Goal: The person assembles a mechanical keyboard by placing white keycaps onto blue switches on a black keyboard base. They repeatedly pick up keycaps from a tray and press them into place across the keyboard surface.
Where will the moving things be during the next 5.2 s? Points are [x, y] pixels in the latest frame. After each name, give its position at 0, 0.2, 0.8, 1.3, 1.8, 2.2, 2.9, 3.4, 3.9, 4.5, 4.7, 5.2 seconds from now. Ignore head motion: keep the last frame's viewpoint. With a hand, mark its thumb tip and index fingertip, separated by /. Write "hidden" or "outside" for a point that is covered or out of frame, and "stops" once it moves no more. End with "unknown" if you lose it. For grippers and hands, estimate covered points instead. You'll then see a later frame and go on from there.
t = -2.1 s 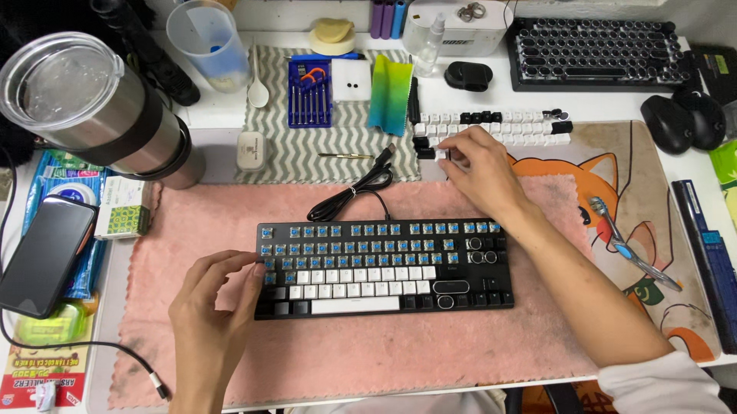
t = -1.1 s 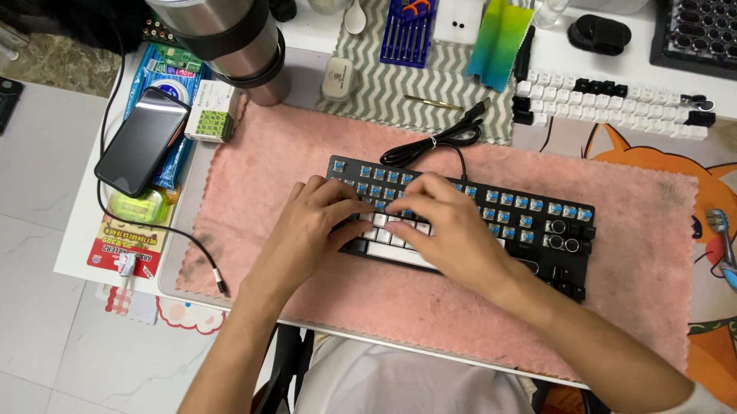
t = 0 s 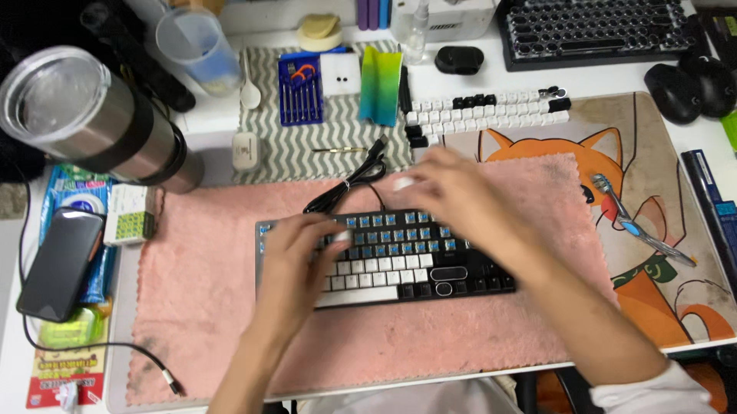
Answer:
white keycap: [342, 237] [373, 208] [444, 142] [448, 143] [443, 140] stops
white keycap: [402, 183] [475, 155] [472, 142] [462, 141] [454, 136] stops
white keycap: [343, 268] [343, 268] [343, 268] [343, 268] [343, 268] [343, 268] [332, 267] [365, 243] [405, 199] [449, 151] [463, 136] [463, 136]
white keycap: [357, 266] [357, 266] [357, 266] [357, 266] [357, 266] [357, 266] [347, 266] [431, 185] [448, 166] [467, 143] [474, 135] [474, 135]
left hand: [343, 237]/[341, 224] [438, 184]/[430, 172] [448, 153]/[448, 135] [312, 229]/[306, 210] [285, 259]/[274, 242] [309, 282]/[307, 262] [327, 280]/[322, 271] [368, 247]/[362, 233] [475, 148]/[473, 130] [460, 138]/[472, 116] [437, 159]/[446, 127] [333, 265]/[333, 258]
right hand: [402, 200]/[390, 184] [478, 167]/[477, 153] [478, 151]/[471, 136] [454, 148]/[457, 135] [451, 145]/[455, 135] [380, 225]/[378, 221] [343, 274]/[347, 266] [434, 202]/[421, 193] [502, 160]/[497, 140] [481, 145]/[477, 130] [479, 145]/[478, 130] [382, 263]/[375, 253]

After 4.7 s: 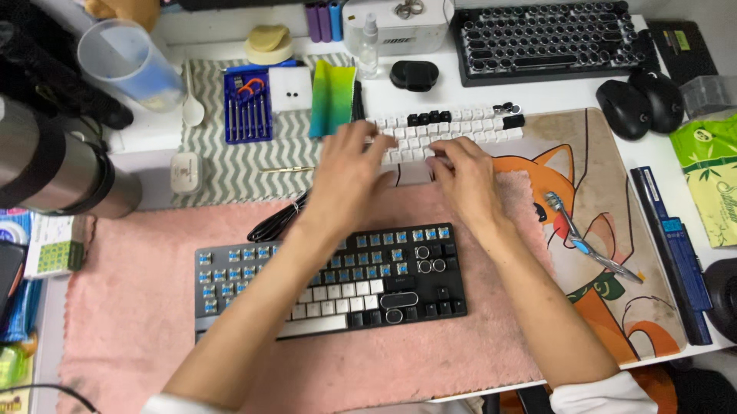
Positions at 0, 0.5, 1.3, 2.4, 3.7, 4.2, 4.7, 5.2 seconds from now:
white keycap: [319, 293] [319, 293] [313, 291] hidden [442, 152] stops
white keycap: [334, 291] [334, 291] [326, 290] [466, 163] [453, 151] stops
left hand: [386, 180]/[391, 149] [271, 299]/[271, 292] [306, 308]/[303, 296] [451, 166]/[446, 153] [299, 274]/[301, 262] [323, 315]/[317, 283] stops
right hand: [432, 164]/[429, 149] [322, 297]/[314, 286] [314, 303]/[317, 296] [468, 169]/[470, 148] [372, 248]/[366, 236] [332, 300]/[329, 292] [335, 298]/[340, 299] [335, 300]/[334, 290]

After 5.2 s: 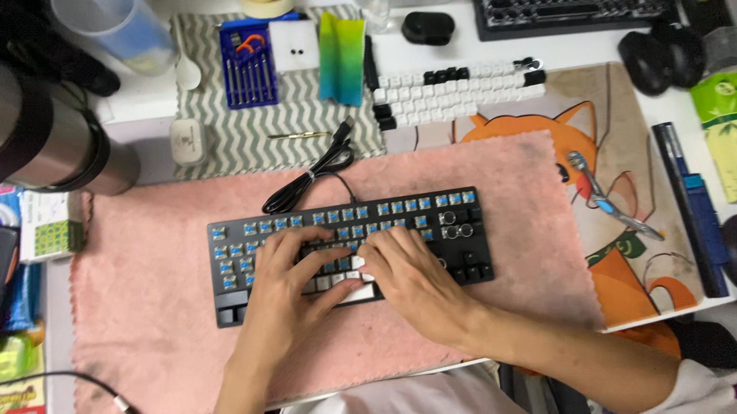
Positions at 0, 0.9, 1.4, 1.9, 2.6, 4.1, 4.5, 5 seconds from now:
white keycap: [358, 262] [493, 120] [488, 111] [482, 109] stops
white keycap: [386, 257] [386, 257] [386, 257] [386, 257] [389, 258] [443, 215] [479, 159] [515, 105]
white keycap: [401, 255] [401, 255] [401, 255] [401, 255] [403, 257] [529, 106] stops
left hand: [356, 283]/[348, 251] [374, 278]/[368, 250] [397, 271]/[393, 248] [398, 271]/[391, 249] [397, 264]/[386, 251] [451, 219]/[446, 202] [525, 122]/[520, 107] [517, 116]/[513, 103]
right hand: [360, 268]/[360, 258] [497, 129]/[499, 109] [499, 113]/[502, 102] [497, 113]/[498, 111] [403, 269]/[397, 249] [528, 117]/[540, 107] [531, 111]/[538, 102] [532, 116]/[535, 99]

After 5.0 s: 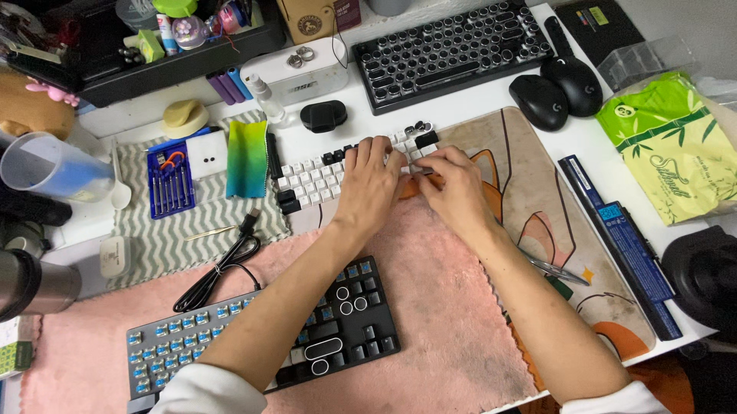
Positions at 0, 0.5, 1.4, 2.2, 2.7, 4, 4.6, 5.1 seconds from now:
black keycap: [322, 330] [322, 330] [322, 330] [311, 334] [309, 335] [286, 337] [430, 182] [404, 173]
left hand: [406, 180]/[395, 171] [396, 186]/[393, 169] [297, 370]/[281, 321] [286, 363]/[282, 362] [289, 356]/[285, 336] [291, 347]/[282, 330] [316, 374]/[316, 334] [299, 388]/[293, 334]
right hand: [420, 178]/[416, 163] [418, 179]/[413, 165] [310, 354]/[299, 333] [314, 334]/[311, 328] [314, 345]/[304, 322] [309, 331]/[310, 329] [447, 181]/[440, 172] [420, 177]/[406, 158]

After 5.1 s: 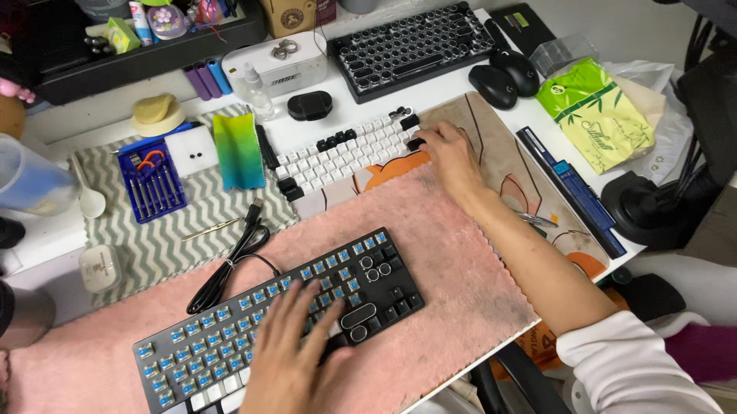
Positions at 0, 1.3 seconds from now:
black keycap: [415, 144] [329, 198]
left hand: [352, 353]/[341, 301] outside
right hand: [420, 151]/[407, 135] outside/[170, 411]

